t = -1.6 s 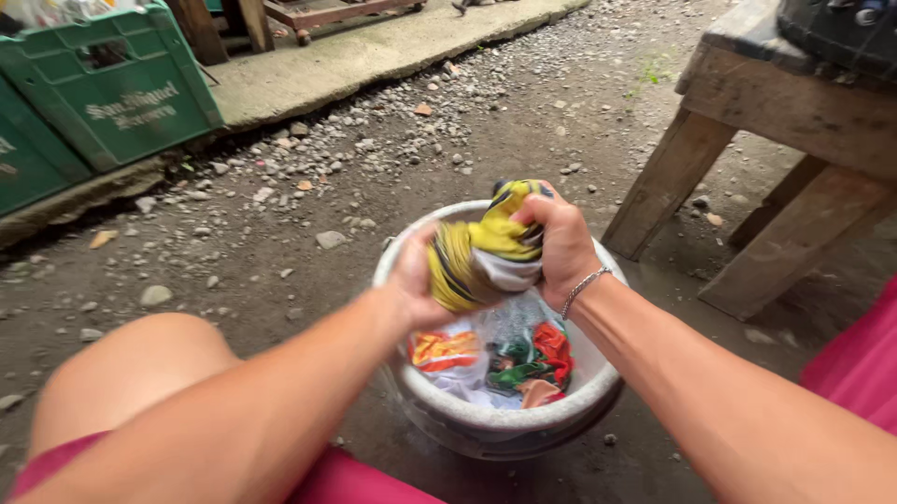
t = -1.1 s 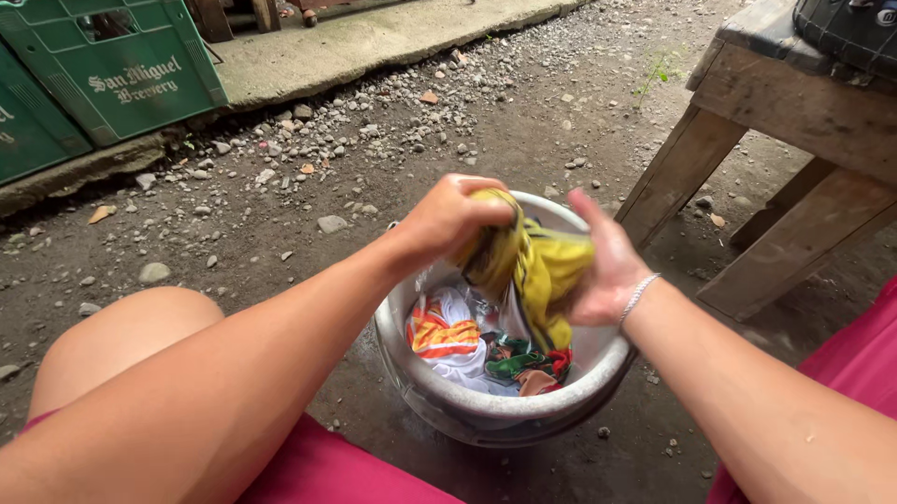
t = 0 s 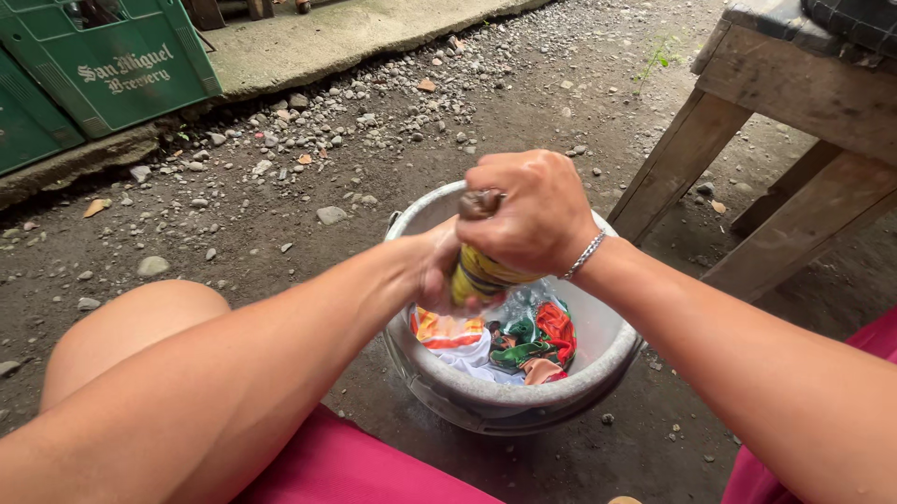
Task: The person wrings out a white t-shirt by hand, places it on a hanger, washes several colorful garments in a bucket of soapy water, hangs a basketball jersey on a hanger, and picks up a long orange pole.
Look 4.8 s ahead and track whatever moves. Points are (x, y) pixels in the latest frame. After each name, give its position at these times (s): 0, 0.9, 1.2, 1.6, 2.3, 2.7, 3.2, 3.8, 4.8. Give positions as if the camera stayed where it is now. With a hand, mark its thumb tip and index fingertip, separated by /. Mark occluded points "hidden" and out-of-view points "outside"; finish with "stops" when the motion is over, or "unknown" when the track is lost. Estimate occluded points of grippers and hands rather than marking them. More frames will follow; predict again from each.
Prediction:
yellow and white basketball jersey: (485, 263) (527, 231) (521, 205) (539, 220) (527, 214) (502, 228) (505, 276) (490, 344) (503, 147)
left hand: (514, 218)/(516, 268) (489, 199)/(504, 189) (490, 183)/(496, 173) (517, 218)/(516, 174) (486, 163)/(508, 201) (495, 183)/(527, 212) (537, 226)/(575, 256) (529, 254)/(561, 273) (438, 102)/(461, 105)
right hand: (468, 214)/(494, 205) (554, 191)/(494, 239) (554, 196)/(504, 237) (548, 171)/(526, 177) (556, 144)/(555, 153) (504, 147)/(518, 177) (488, 269)/(508, 254) (488, 349)/(503, 323) (541, 82)/(520, 127)

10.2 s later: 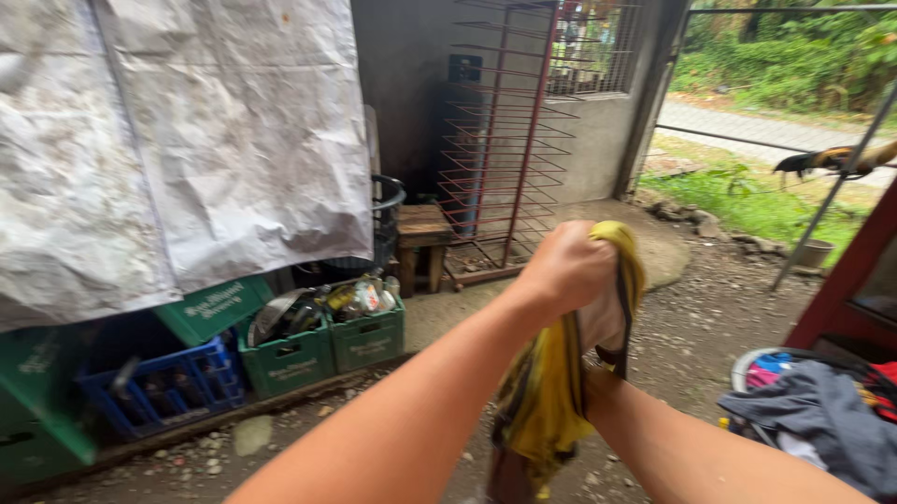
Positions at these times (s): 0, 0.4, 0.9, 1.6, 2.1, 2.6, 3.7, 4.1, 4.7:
yellow and white basketball jersey: (554, 371) (537, 369) (471, 396) (418, 405) (451, 361) (470, 345) (449, 401) (430, 362) (467, 367)
left hand: (604, 249)/(603, 256) (563, 272)/(566, 277) (499, 380)/(444, 325) (449, 302)/(468, 311) (399, 327)/(406, 391) (377, 310)/(409, 300) (361, 238)/(379, 224) (444, 215)/(477, 186) (444, 305)/(438, 317)
right hand: (541, 287)/(512, 294) (526, 284)/(499, 296) (483, 304)/(468, 325) (435, 374)/(433, 361) (474, 262)/(467, 267) (554, 263)/(536, 268) (574, 301)/(570, 316) (449, 289)/(441, 288) (463, 213)/(459, 219)

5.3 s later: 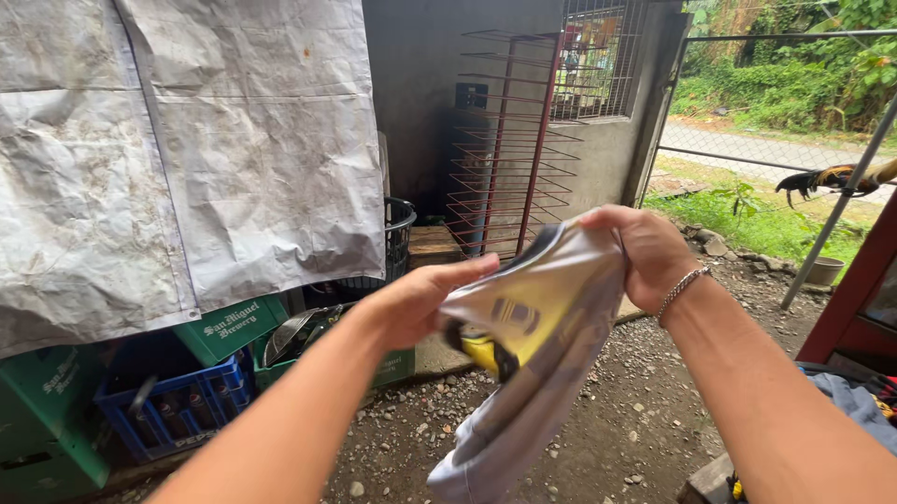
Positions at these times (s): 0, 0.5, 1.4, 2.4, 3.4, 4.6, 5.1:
yellow and white basketball jersey: (533, 343) (509, 373) (522, 373) (500, 388) (473, 382) (467, 372) (453, 375)
left hand: (485, 257)/(498, 284) (515, 246)/(536, 226) (429, 273)/(446, 283) (402, 247)/(413, 230) (439, 388)/(448, 414) (358, 231)/(362, 211) (343, 225)/(352, 203)
right hand: (587, 215)/(577, 220) (538, 234)/(516, 266) (603, 255)/(602, 258) (589, 258)/(591, 257) (479, 219)/(472, 227) (588, 214)/(552, 220) (548, 232)/(523, 239)

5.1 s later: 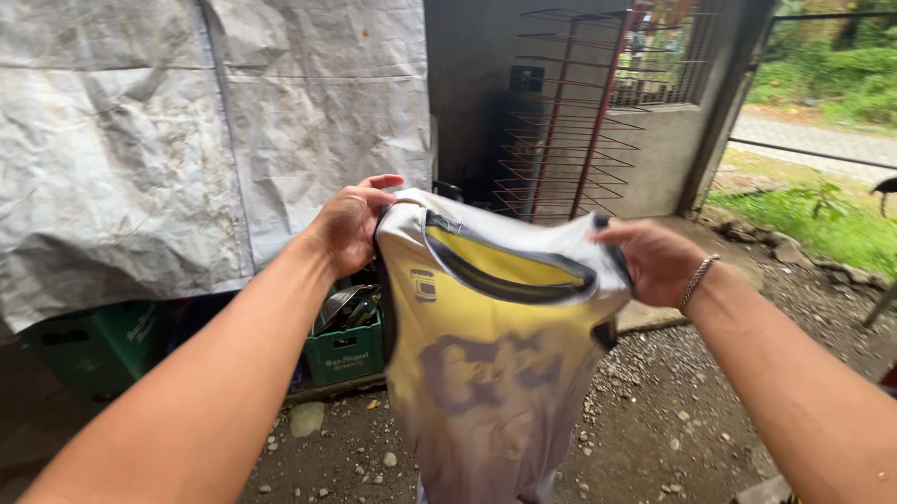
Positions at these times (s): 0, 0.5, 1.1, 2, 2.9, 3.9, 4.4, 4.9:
yellow and white basketball jersey: (493, 357) (492, 363) (440, 370) outside hidden hidden hidden hidden
left hand: (394, 201)/(404, 180) (373, 230)/(378, 210) (278, 242)/(280, 223) outside unknown
right hand: (603, 219)/(575, 225) (588, 218)/(572, 225) (507, 197)/(486, 194) outside unknown

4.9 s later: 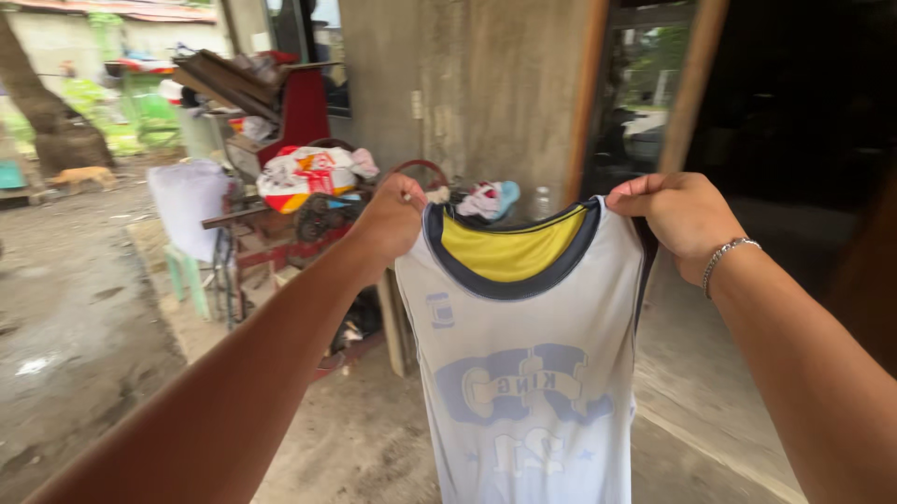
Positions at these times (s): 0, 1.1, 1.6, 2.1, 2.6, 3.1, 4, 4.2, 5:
yellow and white basketball jersey: (526, 364) (363, 211) (375, 190) (379, 193) (369, 179) (355, 162) (346, 151) (344, 146) (344, 142)
black plastic hanger: hidden hidden hidden hidden (435, 173) (411, 155) (384, 123) (386, 120) (373, 101)
left hand: (418, 200)/(422, 203) (378, 170)/(388, 166) (387, 166)/(394, 170) (394, 166)/(403, 169) (381, 143)/(388, 144) (365, 111)/(374, 109) (357, 108)/(360, 109) (356, 100)/(364, 105) (357, 94)/(361, 95)
right hand: (612, 205)/(609, 207) (387, 159)/(389, 156) (447, 202)/(449, 209) (448, 228)/(461, 223) (438, 172)/(446, 174) (417, 154)/(418, 160) (392, 122)/(392, 128) (393, 120)/(394, 127) (388, 157)/(383, 171)

